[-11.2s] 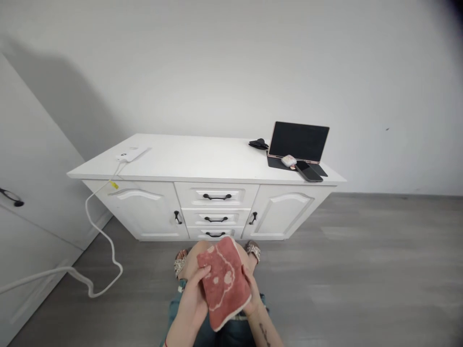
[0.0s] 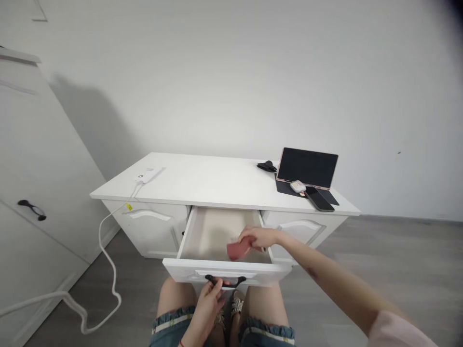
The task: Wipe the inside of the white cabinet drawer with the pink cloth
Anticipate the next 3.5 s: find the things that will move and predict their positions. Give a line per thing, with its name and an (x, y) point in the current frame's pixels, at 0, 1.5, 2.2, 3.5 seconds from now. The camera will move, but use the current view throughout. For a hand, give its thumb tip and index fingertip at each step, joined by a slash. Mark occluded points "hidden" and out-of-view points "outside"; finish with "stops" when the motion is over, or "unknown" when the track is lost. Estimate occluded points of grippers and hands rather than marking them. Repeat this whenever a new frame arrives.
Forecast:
pink patterned cloth: (238, 249) (178, 281) (247, 283) (259, 280)
left hand: (222, 278)/(220, 282) (211, 310)/(214, 313) (223, 279)/(220, 280) (225, 284)/(218, 283)
right hand: (257, 246)/(240, 245) (185, 296)/(177, 287) (256, 297)/(246, 288) (269, 290)/(260, 285)

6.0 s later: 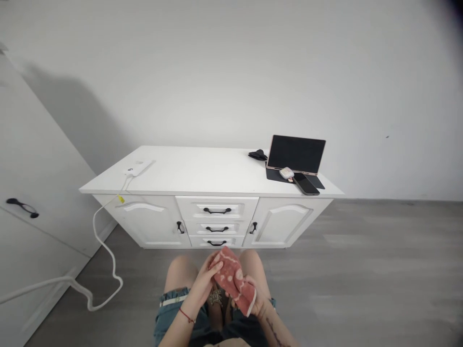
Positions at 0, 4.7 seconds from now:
pink patterned cloth: (233, 279) (196, 254)
white drawer with black handle: (217, 227) (214, 278)
left hand: (222, 263)/(221, 254) (179, 247)/(183, 243)
right hand: (240, 278)/(227, 285) (202, 255)/(196, 256)

